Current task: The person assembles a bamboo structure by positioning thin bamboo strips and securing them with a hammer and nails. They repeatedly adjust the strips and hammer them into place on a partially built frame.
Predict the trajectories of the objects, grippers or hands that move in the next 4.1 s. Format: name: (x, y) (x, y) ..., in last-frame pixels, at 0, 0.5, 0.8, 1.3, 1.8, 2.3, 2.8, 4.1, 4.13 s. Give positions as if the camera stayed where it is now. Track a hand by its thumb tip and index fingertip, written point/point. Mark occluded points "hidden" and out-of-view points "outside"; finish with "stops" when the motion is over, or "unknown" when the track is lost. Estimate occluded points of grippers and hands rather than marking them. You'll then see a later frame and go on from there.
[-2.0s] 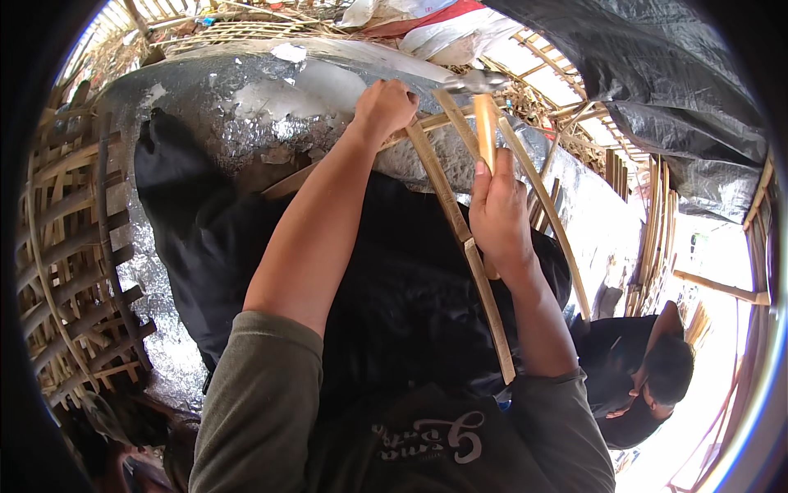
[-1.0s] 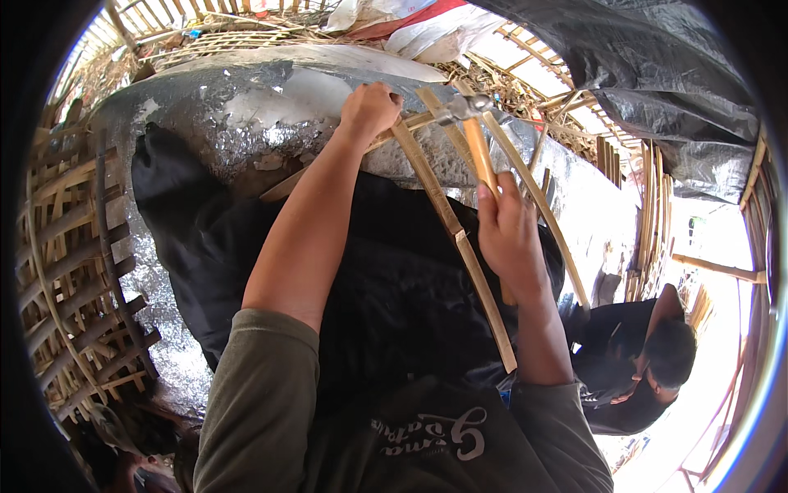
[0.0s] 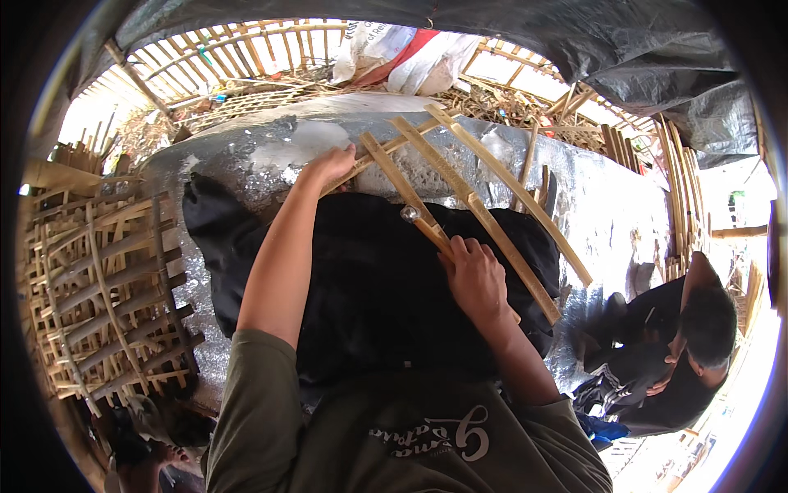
wooden-handled hammer: (436, 238) (437, 240) (445, 229) (454, 216) (492, 168) (523, 165) (494, 188) (500, 187) (501, 189)
partly built bamboo frame: (428, 153) (429, 145) (440, 126) (448, 94) (462, 55) (449, 63) (420, 109) (404, 147) (403, 147)
thin bamboo strip: (419, 207) (428, 212) (443, 205) (457, 192) (490, 143) (504, 139) (477, 169) (476, 158) (480, 165)
left hand: (352, 146)/(341, 166) (353, 145)/(339, 162) (358, 128)/(349, 151) (371, 103)/(357, 128) (376, 75)/(372, 108) (380, 102)/(385, 142) (373, 168)/(382, 195) (376, 198)/(386, 222) (378, 198)/(387, 222)
right hand: (444, 256)/(458, 250) (450, 251)/(457, 244) (470, 239)/(467, 229) (483, 227)/(478, 213) (523, 178)/(516, 165) (556, 172)/(544, 158) (520, 186)/(504, 175) (523, 192)/(509, 182) (522, 192)/(509, 183)

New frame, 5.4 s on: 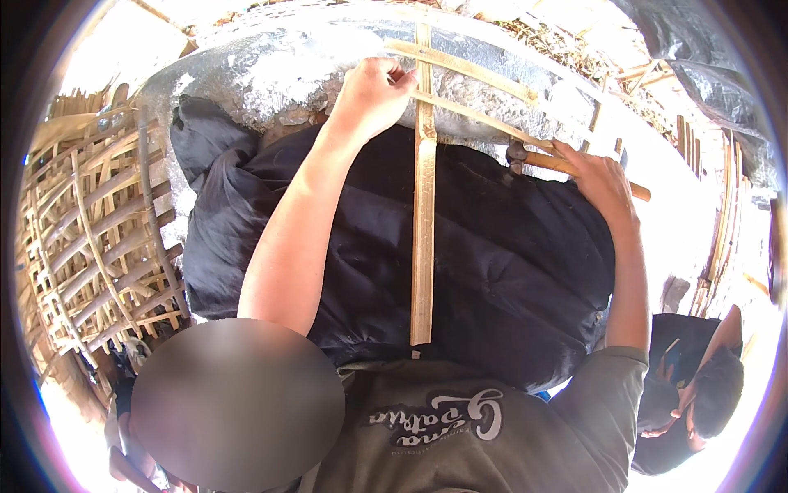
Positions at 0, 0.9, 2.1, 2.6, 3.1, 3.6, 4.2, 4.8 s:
wooden-handled hammer: (553, 164) (552, 167) (555, 165) (555, 166) (556, 164) (560, 167) (597, 159) (548, 141)
thin bamboo strip: (536, 142) (534, 141) (535, 138) (536, 138) (536, 136) (539, 141) (531, 135) (529, 126)
left hand: (416, 76)/(401, 90) (415, 79)/(397, 88) (416, 92)/(407, 111) (408, 100)/(425, 129) (417, 93)/(435, 118) (419, 97)/(432, 123) (423, 99)/(443, 133) (425, 87)/(442, 121)
right hand: (586, 169)/(557, 141) (587, 167)/(552, 136) (586, 161)/(553, 132) (588, 161)/(554, 128) (585, 159)/(552, 129) (585, 165)/(555, 134) (600, 172)/(601, 154) (548, 166)/(527, 176)

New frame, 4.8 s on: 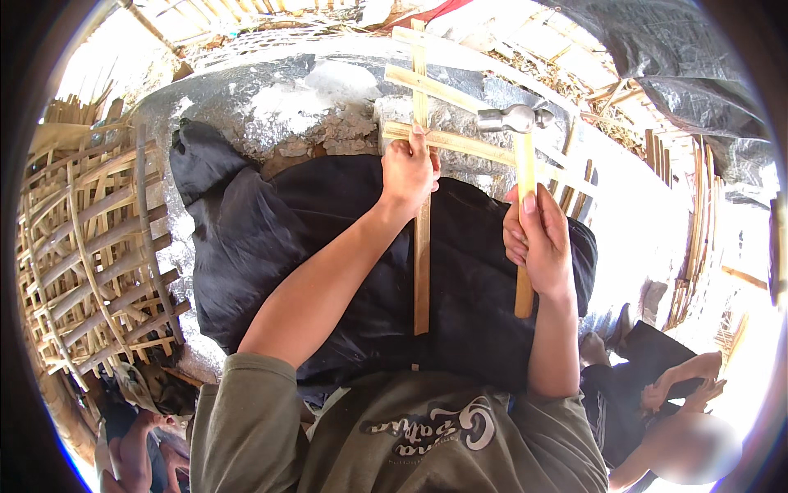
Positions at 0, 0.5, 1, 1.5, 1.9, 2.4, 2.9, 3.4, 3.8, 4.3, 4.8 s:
wooden-handled hammer: (526, 173) (495, 161) (468, 156) (488, 149) (481, 150) (471, 157) (506, 123) (470, 125) (462, 115) (446, 121) (443, 123)
thin bamboo strip: (507, 158) (518, 148) (514, 149) (515, 152) (514, 152) (514, 156) (487, 148) (530, 158) (522, 156) stops
left hand: (415, 125)/(430, 156) (411, 121)/(432, 155) (414, 124)/(435, 156) (415, 125)/(435, 155) (413, 126)/(434, 158) (416, 128)/(435, 161) (415, 124)/(435, 157) (410, 119)/(432, 154) (411, 118)/(433, 150) (409, 119)/(435, 138) (413, 154)/(421, 176)
right hand: (527, 194)/(508, 203) (492, 182)/(483, 193) (475, 176)/(481, 178) (482, 173)/(487, 177) (479, 175)/(487, 172) (477, 179)/(482, 179) (498, 134)/(510, 145) (470, 137)/(481, 139) (457, 129)/(467, 132) (447, 137)/(453, 140) (442, 139)/(449, 137)

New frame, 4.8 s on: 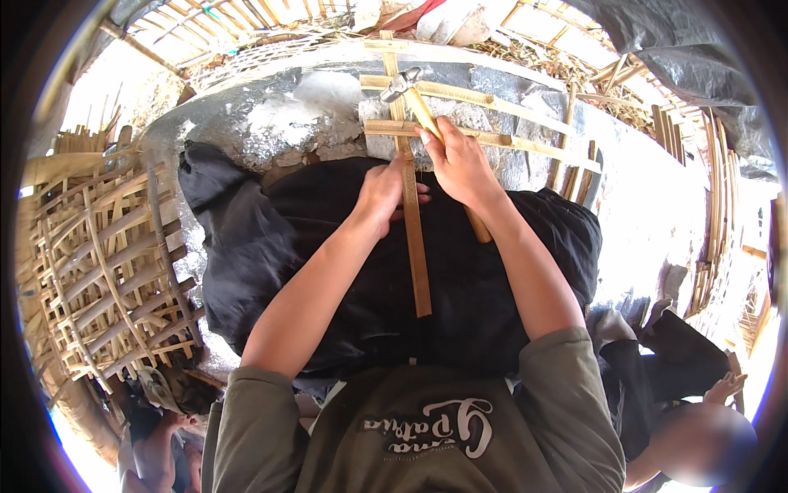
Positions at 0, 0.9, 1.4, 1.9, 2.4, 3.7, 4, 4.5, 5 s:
left hand: (401, 152)/(413, 173) (394, 123)/(359, 146) (387, 123)/(343, 135) (367, 98)/(343, 116) (369, 106)/(362, 120) (373, 123)/(366, 142) (380, 125)/(405, 149) (397, 131)/(411, 160) (423, 175)/(415, 128)

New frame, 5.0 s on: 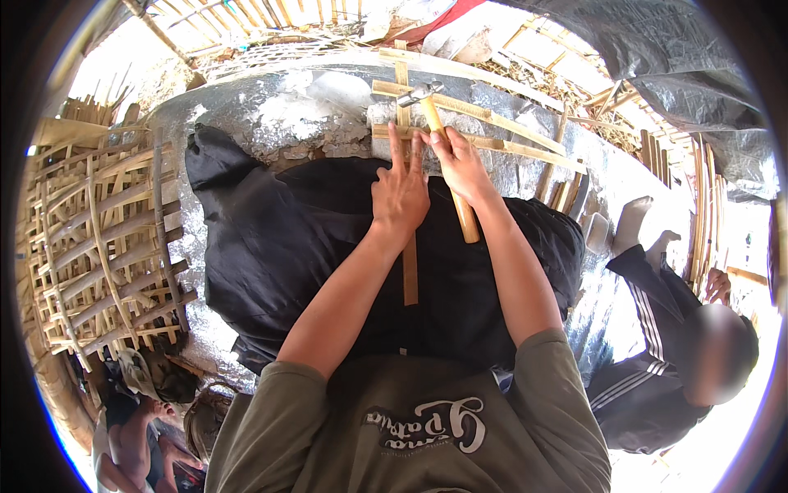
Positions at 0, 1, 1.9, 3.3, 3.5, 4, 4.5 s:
wooden-handled hammer: (436, 126) (438, 124) (441, 124) (443, 155) (462, 142) (444, 152) (438, 156)
right hand: (433, 134)/(435, 139) (437, 133)/(429, 137) (438, 136)/(432, 141) (442, 177)/(449, 171) (454, 165)/(460, 158) (445, 174)/(454, 163) (443, 172)/(449, 170)

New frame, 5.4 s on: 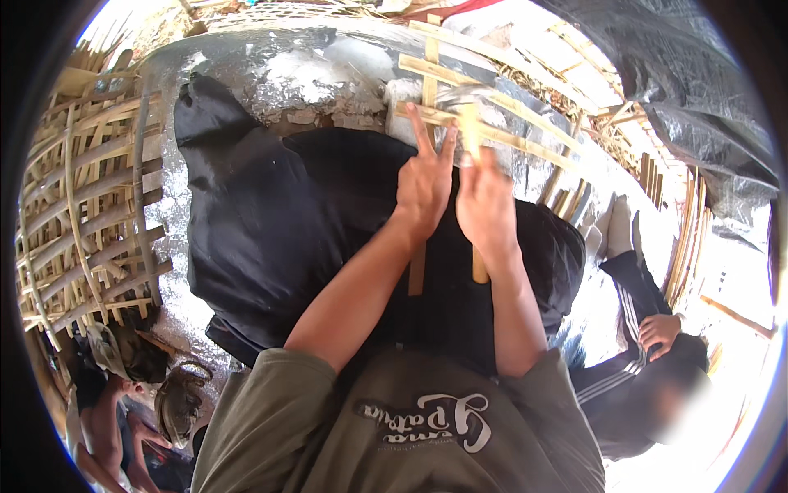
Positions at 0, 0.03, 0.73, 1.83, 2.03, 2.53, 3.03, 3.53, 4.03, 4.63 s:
wooden-handled hammer: (470, 136) (499, 126) (461, 131) (505, 120) (465, 130) (505, 116) (455, 133) (495, 116) (455, 131) (488, 127)
left hand: (435, 159)/(453, 119) (436, 157)/(453, 117) (438, 152)/(451, 111) (438, 156)/(449, 114) (439, 152)/(451, 113) (439, 153)/(449, 112) (442, 155)/(452, 115) (434, 154)/(449, 113) (437, 153)/(444, 113) (432, 149)/(435, 102)
right hand: (479, 155)/(483, 152) (488, 152)/(491, 149) (465, 151)/(471, 152) (478, 141)/(482, 142) (462, 148)/(470, 151) (484, 139)/(489, 140) (461, 149)/(470, 144) (474, 148)/(483, 139) (454, 154)/(467, 150) (482, 125)/(470, 140)

